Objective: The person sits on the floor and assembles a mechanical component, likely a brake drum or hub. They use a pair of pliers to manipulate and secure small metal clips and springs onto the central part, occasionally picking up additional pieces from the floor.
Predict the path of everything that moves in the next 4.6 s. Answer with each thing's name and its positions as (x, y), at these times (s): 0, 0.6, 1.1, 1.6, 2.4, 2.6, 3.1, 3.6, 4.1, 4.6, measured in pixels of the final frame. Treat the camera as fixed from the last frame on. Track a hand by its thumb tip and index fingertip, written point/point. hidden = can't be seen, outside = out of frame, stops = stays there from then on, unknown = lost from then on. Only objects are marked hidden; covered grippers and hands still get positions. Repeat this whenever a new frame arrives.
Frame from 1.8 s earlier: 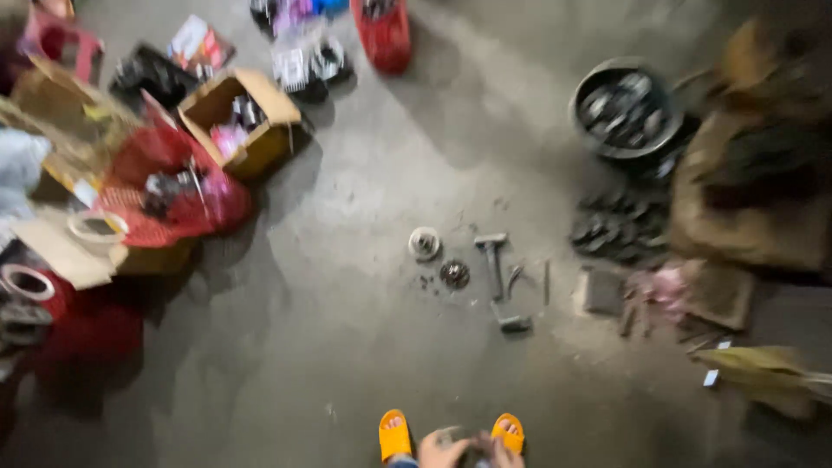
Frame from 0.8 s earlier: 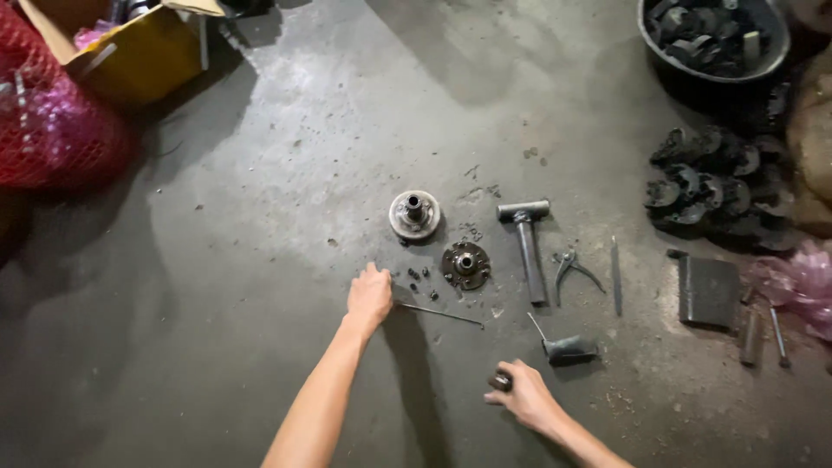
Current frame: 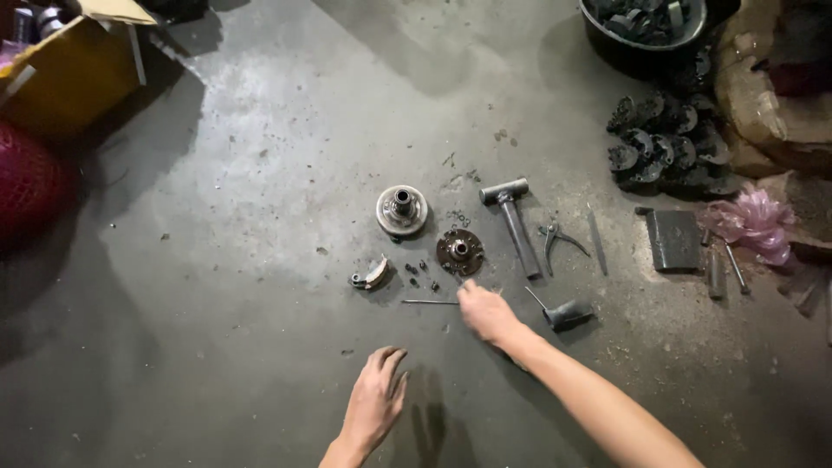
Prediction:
curved metal clutch shoe: (513, 352) (529, 358) (519, 341) (500, 271) (483, 277) (486, 282) (460, 292) (461, 296) (463, 300) hidden
curved metal clutch shoe: (513, 354) (530, 363) (520, 344) (503, 275) (486, 281) (492, 287) (494, 281) (497, 274) (499, 267) (480, 275)
thin metal rod: (439, 303) (522, 274) (571, 256) stops
left hand: (405, 380)/(403, 351) (459, 303)/(452, 289) (434, 296)/(435, 286) (461, 270)/(451, 254) (459, 281)/(456, 266) (457, 280)/(454, 267) (445, 262)/(451, 251) (441, 274)/(434, 253) (451, 275)/(443, 265) (447, 270)/(452, 263)
right hand: (471, 306)/(469, 299) (560, 292)/(559, 274) (518, 362)/(508, 331) (498, 292)/(496, 262) (479, 300)/(478, 272) (486, 304)/(488, 286) (466, 311)/(461, 290) (477, 277)/(462, 286) (509, 263)/(499, 260) (473, 293)/(471, 269)

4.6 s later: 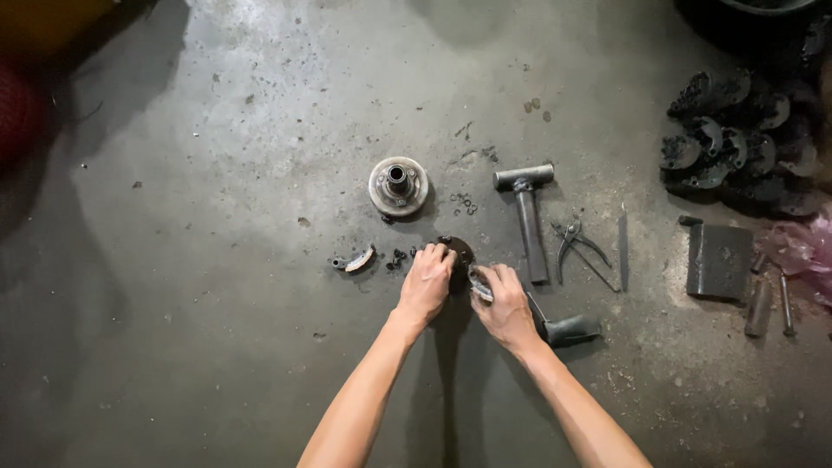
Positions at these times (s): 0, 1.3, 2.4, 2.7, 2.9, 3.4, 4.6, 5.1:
dark round clutch hub plate: (450, 260) (453, 262) (439, 288) (443, 270) (445, 273) (439, 276) stops
curved metal clutch shoe: (355, 261) (355, 261) (464, 279) (508, 293) (492, 297) (468, 289) (465, 313) (464, 278)
curved metal clutch shoe: hidden hidden (396, 295) (398, 286) (402, 278) (405, 261) (443, 265) (427, 268)
curved metal clutch shoe: (480, 286) (480, 291) (463, 330) (464, 316) (461, 323) hidden hidden (438, 306)
left hand: (446, 264)/(454, 256) (449, 265)/(455, 257) (468, 288)/(465, 271) (451, 283)/(437, 269) (447, 281)/(444, 272) (437, 283)/(444, 274) (445, 294)/(426, 253) (427, 288)/(404, 265)
right hand: (471, 294)/(473, 268) (480, 304)/(483, 288) (492, 270)/(472, 280) (522, 281)/(511, 273) (492, 300)/(500, 276) (466, 300)/(463, 275) (469, 338)/(473, 289) (487, 293)/(485, 257)

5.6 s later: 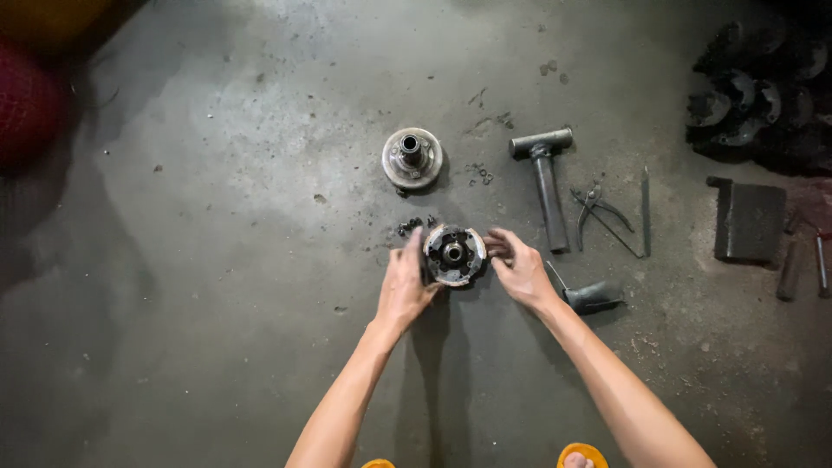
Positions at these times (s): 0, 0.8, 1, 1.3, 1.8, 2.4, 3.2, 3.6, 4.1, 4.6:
dark round clutch hub plate: (454, 255) (447, 244) (418, 246) (403, 280) (413, 277) (458, 263) (439, 267) (446, 269) (449, 265) (451, 263)
left hand: (439, 283)/(415, 223) (462, 270)/(451, 204) (371, 231)/(405, 198) (346, 271)/(413, 214) (364, 272)/(422, 219) (454, 295)/(466, 236) (447, 302)/(416, 251) (453, 303)/(422, 251) (442, 279)/(424, 245) (437, 273)/(428, 243)
right hand: (497, 262)/(490, 230) (511, 258)/(508, 236) (497, 259)/(493, 237) (493, 271)/(487, 250) (490, 275)/(484, 253) (510, 271)/(505, 255) (494, 182)/(495, 174) (497, 177)/(504, 177) (448, 240)/(443, 235) (451, 240)/(452, 235)

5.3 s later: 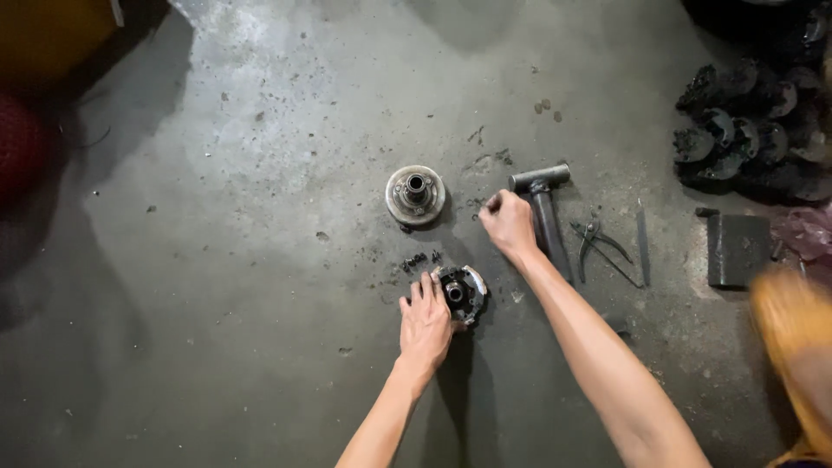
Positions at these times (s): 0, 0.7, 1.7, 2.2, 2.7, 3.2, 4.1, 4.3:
dark round clutch hub plate: (456, 294) (450, 290) (457, 288) (456, 288) (456, 279) stops
metal pliers: (594, 242) (594, 242) (594, 242) (594, 242) (594, 242) (594, 242) (588, 226) (587, 221)
left hand: (463, 330)/(432, 278) (439, 308)/(426, 276) (453, 318)/(433, 268) (459, 326)/(434, 268) (376, 299)/(372, 281) (393, 266)/(383, 258) (465, 202)/(469, 200) (476, 215)/(474, 207)
right hand: (485, 213)/(492, 211) (471, 302)/(473, 299) (460, 202)/(469, 196) (465, 285)/(464, 275) (440, 298)/(442, 294) (456, 295)/(449, 284) (580, 217)/(596, 213) (583, 217)/(595, 216)

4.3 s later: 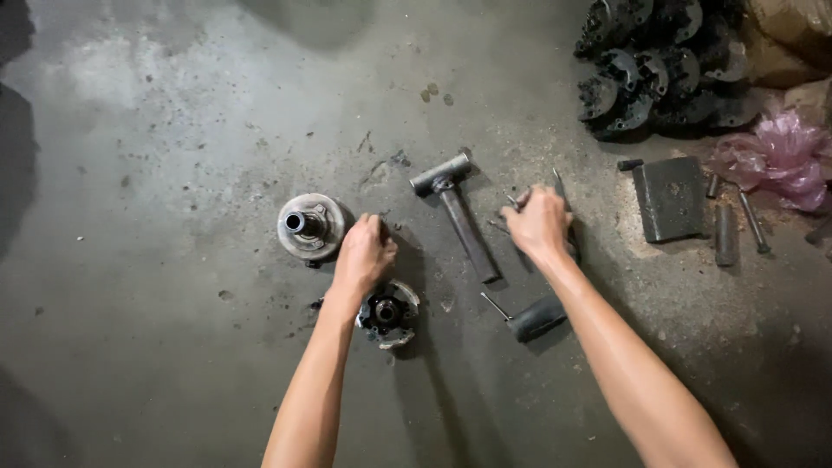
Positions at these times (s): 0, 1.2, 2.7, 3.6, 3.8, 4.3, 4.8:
dark round clutch hub plate: (387, 313) (387, 313) (387, 313) (387, 313) (387, 313) (380, 332) (386, 328)
metal pliers: (512, 216) (389, 342) (370, 340) (381, 322) (382, 325) (404, 285) (414, 303)
left hand: (387, 245)/(380, 237) (334, 331)/(329, 329) (346, 349)/(343, 352) (368, 350)/(364, 337) (369, 348)/(368, 345) (351, 312)/(351, 313) (368, 298)/(365, 302)
right hand: (505, 214)/(517, 210) (380, 342)/(385, 361) (369, 362)/(389, 380) (367, 354)/(373, 355) (367, 352)/(382, 361) (398, 304)/(410, 316) (407, 316)/(411, 320)

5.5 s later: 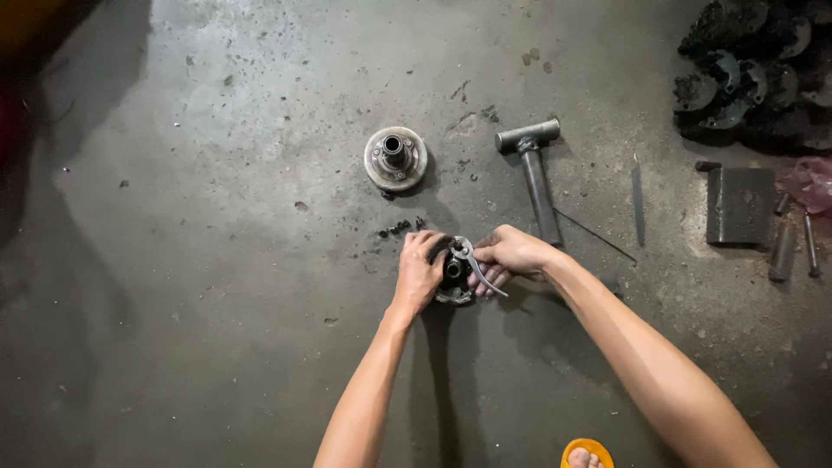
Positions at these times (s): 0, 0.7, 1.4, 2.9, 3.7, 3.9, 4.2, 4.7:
metal pliers: (472, 261) (467, 257) (468, 254) (510, 237) (540, 181) (479, 209) (473, 225) (475, 230)
left hand: (446, 254)/(450, 239) (446, 255)/(448, 240) (445, 255)/(447, 240) (463, 147)/(459, 153) (449, 187)/(445, 178) (459, 204)/(452, 197) (455, 217)/(453, 211) (463, 221)/(462, 218)
right hand: (478, 251)/(473, 258) (470, 250)/(473, 268) (473, 246)/(475, 262) (517, 253)/(520, 268) (526, 192)/(514, 203) (485, 218)/(482, 248) (478, 239)/(486, 265) (480, 243)/(487, 268)

